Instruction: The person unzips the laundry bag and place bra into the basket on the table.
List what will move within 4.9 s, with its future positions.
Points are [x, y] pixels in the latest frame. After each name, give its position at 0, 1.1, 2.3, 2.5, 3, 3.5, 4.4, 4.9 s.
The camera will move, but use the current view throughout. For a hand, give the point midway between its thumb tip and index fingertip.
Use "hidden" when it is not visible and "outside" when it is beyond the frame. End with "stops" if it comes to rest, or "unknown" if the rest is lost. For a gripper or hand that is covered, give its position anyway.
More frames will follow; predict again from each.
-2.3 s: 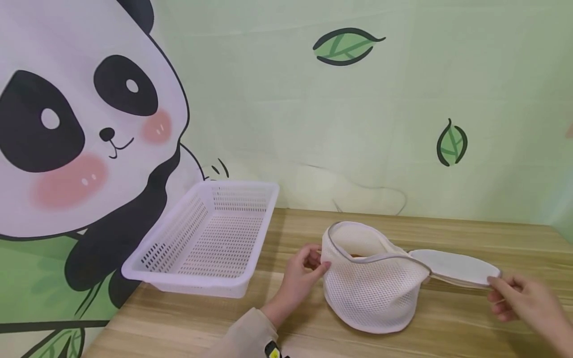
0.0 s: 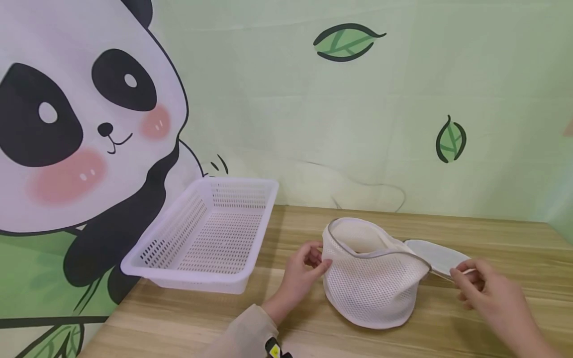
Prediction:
white mesh laundry bag: [372, 275] [371, 275] [371, 278] [371, 279] [373, 280] [373, 284] stops
left hand: [323, 248] [325, 250] [323, 246] [322, 239] [346, 239] [381, 250] [378, 262] [376, 265]
right hand: [436, 265] [400, 256] [399, 264] [399, 265] [396, 268] stops

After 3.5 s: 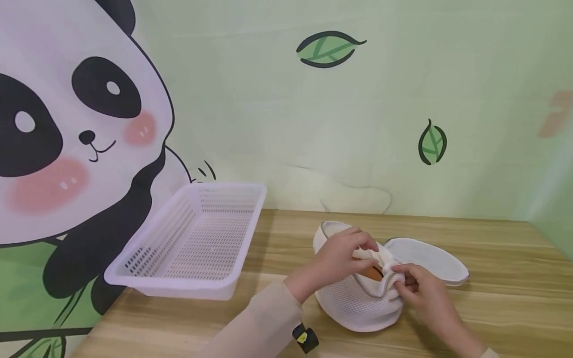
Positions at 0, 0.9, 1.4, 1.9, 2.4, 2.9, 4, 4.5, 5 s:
orange bra with black straps: [372, 272] [370, 272] [369, 271] [366, 272] [364, 273] [362, 272] [359, 269] [356, 266] [354, 264]
left hand: [366, 250] [364, 262] [362, 266] [357, 262] [354, 266] [353, 266] [345, 261] [341, 258] [339, 256]

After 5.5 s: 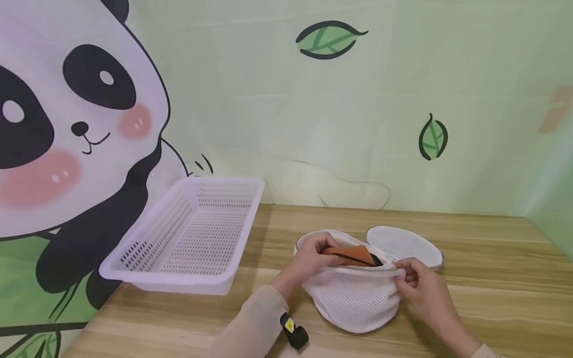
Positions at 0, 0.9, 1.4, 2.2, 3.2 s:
orange bra with black straps: [351, 257] [347, 245] [344, 241] [336, 219] [291, 189]
left hand: [333, 250] [323, 230] [322, 223] [312, 204] [270, 170]

